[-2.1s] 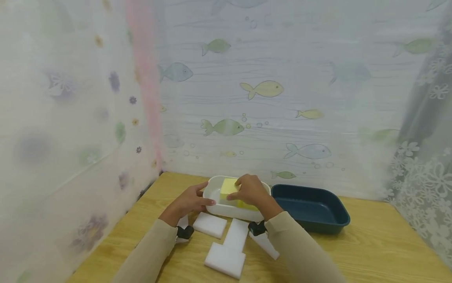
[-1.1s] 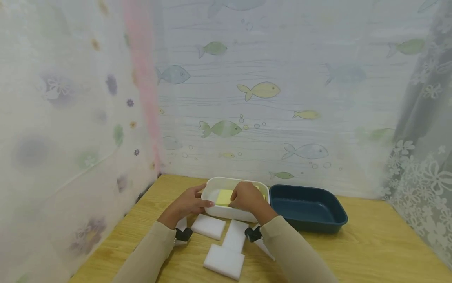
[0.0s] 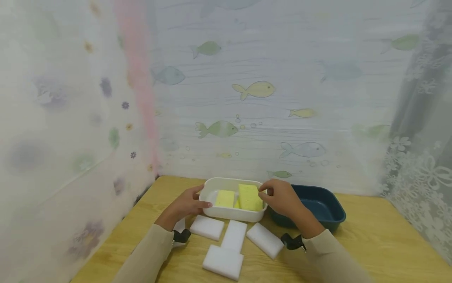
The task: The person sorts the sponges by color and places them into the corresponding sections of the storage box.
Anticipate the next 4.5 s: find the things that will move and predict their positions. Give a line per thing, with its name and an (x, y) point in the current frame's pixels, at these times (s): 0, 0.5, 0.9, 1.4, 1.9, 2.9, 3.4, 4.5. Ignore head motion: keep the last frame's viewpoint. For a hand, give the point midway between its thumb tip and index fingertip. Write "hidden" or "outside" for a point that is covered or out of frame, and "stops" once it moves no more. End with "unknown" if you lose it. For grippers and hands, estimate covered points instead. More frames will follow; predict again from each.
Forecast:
white sponge: (179, 226) (179, 226) (179, 226) (179, 226) (179, 226) (179, 226) (175, 233) (195, 216)
left hand: (207, 194) (208, 194) (208, 195) (207, 194) (206, 195) (172, 218) (172, 228) (192, 214)
right hand: (257, 193) (306, 191) (322, 197) (322, 203) stops

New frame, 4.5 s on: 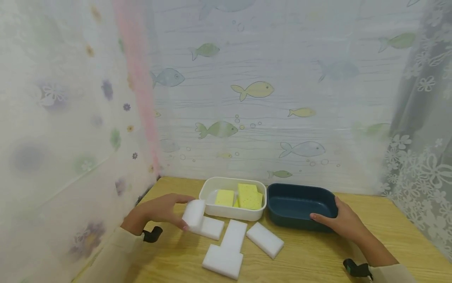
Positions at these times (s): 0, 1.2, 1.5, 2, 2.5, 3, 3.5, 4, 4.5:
white sponge: (194, 214) (234, 189) (244, 188) (262, 187) (280, 194) (286, 194) (285, 198) (283, 206) (284, 208)
left hand: (192, 213) (230, 190) (240, 187) (258, 186) (275, 195) (280, 199) (279, 202) (281, 198) (275, 195)

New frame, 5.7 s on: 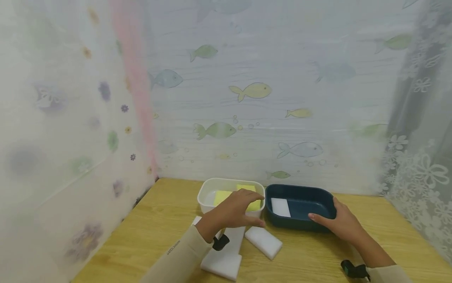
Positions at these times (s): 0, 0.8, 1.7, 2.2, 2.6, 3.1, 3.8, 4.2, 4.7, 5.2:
white sponge: (263, 241) (263, 241) (266, 241) (268, 242) (272, 236) (281, 221) (282, 201) (283, 192) (281, 189) (281, 194)
left hand: (263, 212) (264, 235) (261, 238) (264, 238) (270, 236) (278, 222) (279, 202) (278, 192) (277, 187) (277, 191)

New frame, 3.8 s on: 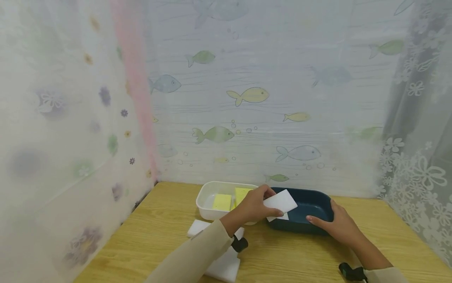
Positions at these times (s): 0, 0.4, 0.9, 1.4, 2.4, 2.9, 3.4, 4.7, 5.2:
white sponge: (280, 204) (281, 195) (280, 192) (280, 197) (279, 206) stops
left hand: (277, 205) (276, 195) (275, 190) (275, 194) (273, 204) (274, 204) (272, 205) (226, 221) (220, 247)

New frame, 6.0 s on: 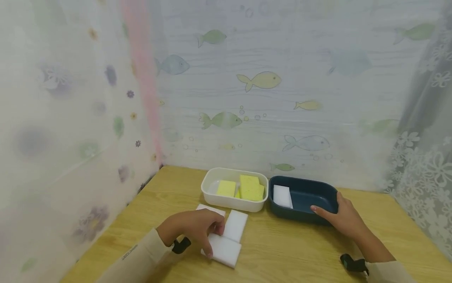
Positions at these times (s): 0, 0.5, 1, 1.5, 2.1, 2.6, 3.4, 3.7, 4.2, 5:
white sponge: (222, 250) (223, 248) (229, 248) (234, 247) (248, 233) (260, 221) (280, 207) (288, 202) (294, 193) (307, 193)
left hand: (214, 245) (213, 246) (217, 246) (223, 244) (238, 231) (249, 220) (270, 206) (278, 201) (285, 194) (298, 192)

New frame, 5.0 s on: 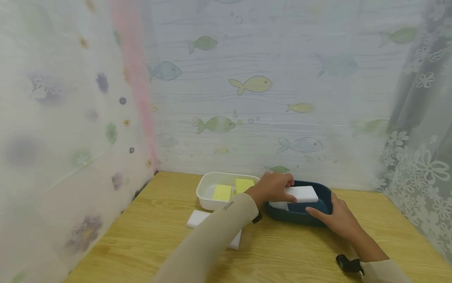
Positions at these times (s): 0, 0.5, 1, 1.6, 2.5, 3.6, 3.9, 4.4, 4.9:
white sponge: (301, 194) (306, 201) (305, 204) (307, 207) (305, 209) stops
left hand: (292, 194) (298, 200) (296, 202) (299, 205) (297, 206) (256, 193) (234, 196) (226, 206) (229, 220)

